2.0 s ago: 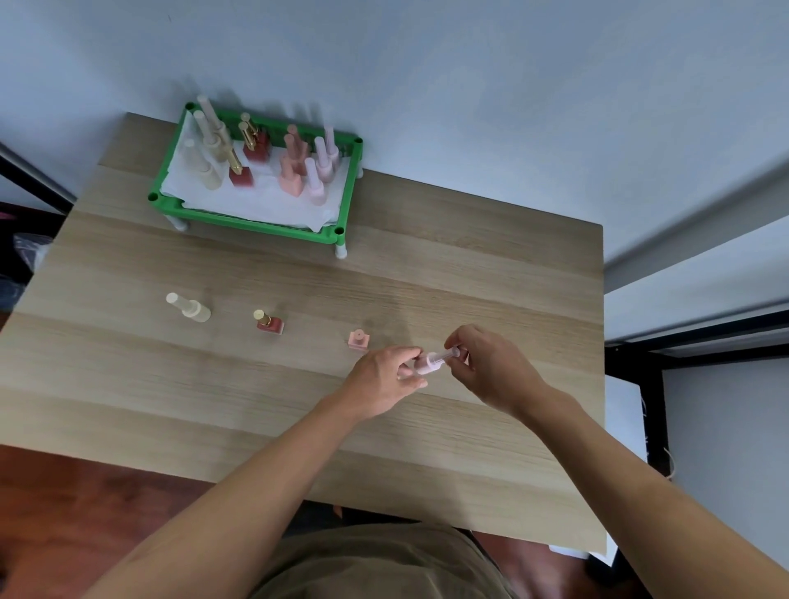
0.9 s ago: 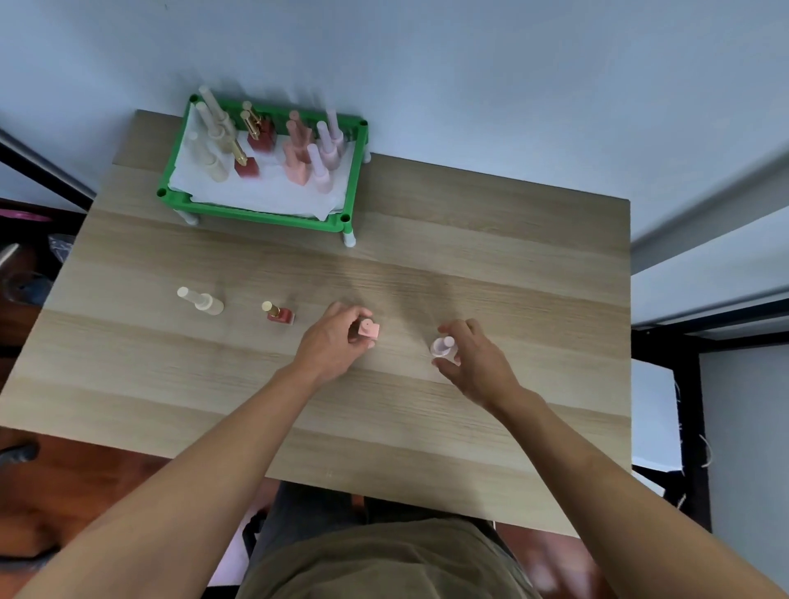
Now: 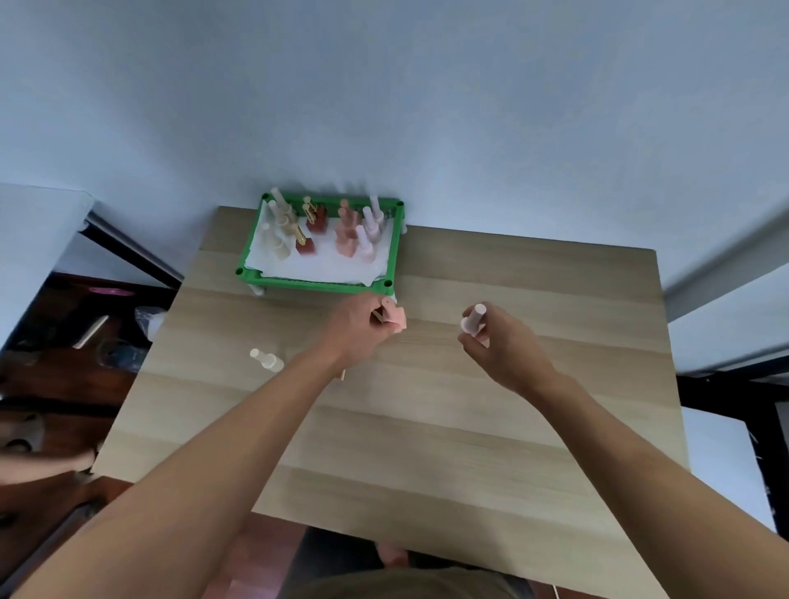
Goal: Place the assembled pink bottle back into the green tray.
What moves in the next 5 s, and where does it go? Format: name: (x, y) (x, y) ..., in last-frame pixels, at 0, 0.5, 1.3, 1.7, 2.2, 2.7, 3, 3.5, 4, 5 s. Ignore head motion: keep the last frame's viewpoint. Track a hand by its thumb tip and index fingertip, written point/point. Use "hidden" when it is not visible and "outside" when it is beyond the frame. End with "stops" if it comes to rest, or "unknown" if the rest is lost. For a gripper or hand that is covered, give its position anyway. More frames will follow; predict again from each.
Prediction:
pale pink round nail polish bottle: (472, 321) (422, 283) (370, 251) (365, 259) (365, 258) (366, 259) (364, 256) (368, 250) (370, 244) (371, 241)
peach pink square nail polish bottle: (393, 314) (333, 277) (333, 255) (334, 256) (334, 256) (338, 252) (338, 252) (340, 249) (339, 243) (340, 241)
left hand: (396, 328)/(392, 320) (337, 290)/(331, 278) (334, 262)/(324, 258) (333, 265)/(324, 256) (334, 266)/(325, 244) (340, 260)/(333, 235) (342, 260)/(337, 228) (343, 254)/(336, 235) (341, 243)/(333, 233) (340, 240)/(329, 229)
right hand: (466, 335)/(469, 328) (407, 294)/(418, 290) (358, 262)/(367, 256) (357, 268)/(366, 254) (353, 269)/(373, 238) (350, 269)/(366, 235) (347, 267)/(362, 234) (351, 262)/(362, 238) (355, 254)/(363, 232) (356, 249)/(375, 222)

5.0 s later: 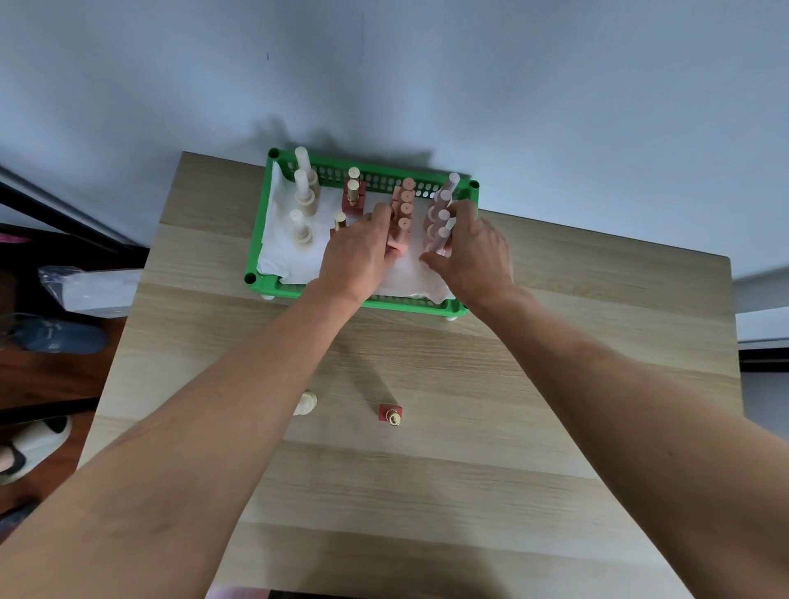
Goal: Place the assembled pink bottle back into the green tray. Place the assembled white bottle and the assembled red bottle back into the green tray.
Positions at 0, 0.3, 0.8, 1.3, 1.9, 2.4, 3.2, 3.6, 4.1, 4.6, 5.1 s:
white nail polish bottle: (306, 403) (306, 403) (306, 403) (306, 403) (306, 403) (299, 403) (278, 259) (293, 250) (298, 255) (293, 250) (294, 247)
red nail polish bottle with gold cap: (391, 414) (391, 414) (391, 414) (391, 414) (391, 414) (389, 413) (382, 283) (359, 255) (344, 261) (340, 253) (342, 250)
left hand: (402, 238)/(384, 219) (389, 259)/(379, 224) (362, 312)/(357, 313) (302, 351)/(263, 377) (286, 414)/(301, 364) (306, 422)/(303, 396) (288, 288)/(274, 263) (297, 273)/(282, 250) (304, 277)/(285, 253) (299, 262)/(283, 249) (294, 263)/(289, 242)
right hand: (424, 254)/(453, 216) (426, 265)/(462, 220) (418, 304)/(439, 327) (419, 372)/(420, 394) (414, 429)/(401, 384) (379, 425)/(381, 415) (360, 300)/(367, 289) (347, 269)/(353, 258) (344, 272)/(348, 255) (343, 265)/(351, 247) (337, 260)/(349, 225)

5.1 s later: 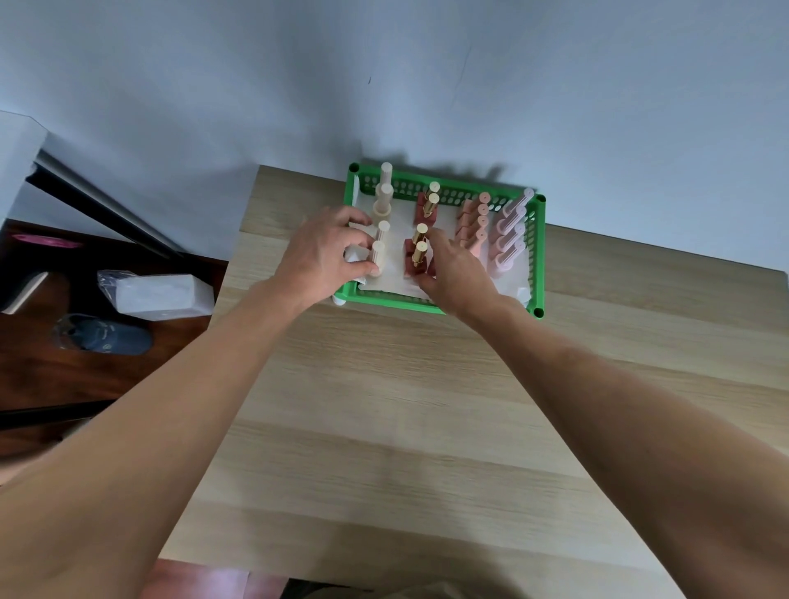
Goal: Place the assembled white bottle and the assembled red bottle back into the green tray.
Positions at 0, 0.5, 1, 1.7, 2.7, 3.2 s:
white nail polish bottle: (376, 256) (380, 254) (381, 248) (382, 234) stops
red nail polish bottle with gold cap: (417, 259) (417, 257) (419, 252) (424, 238) stops
red nail polish bottle with gold cap: (418, 238) (418, 238) (420, 235) (425, 222) stops
white nail polish bottle: (382, 232) (383, 230) (385, 226) (383, 215) stops
left hand: (378, 270)/(371, 251) (382, 270)/(378, 247) (385, 262)/(380, 244) (387, 249)/(380, 229) (386, 247)/(373, 229) (385, 247)/(373, 228)
right hand: (414, 269)/(425, 235) (412, 269)/(424, 240) (415, 265)/(428, 239) (420, 254)/(437, 222) (416, 251)/(436, 246) (418, 248)/(434, 245)

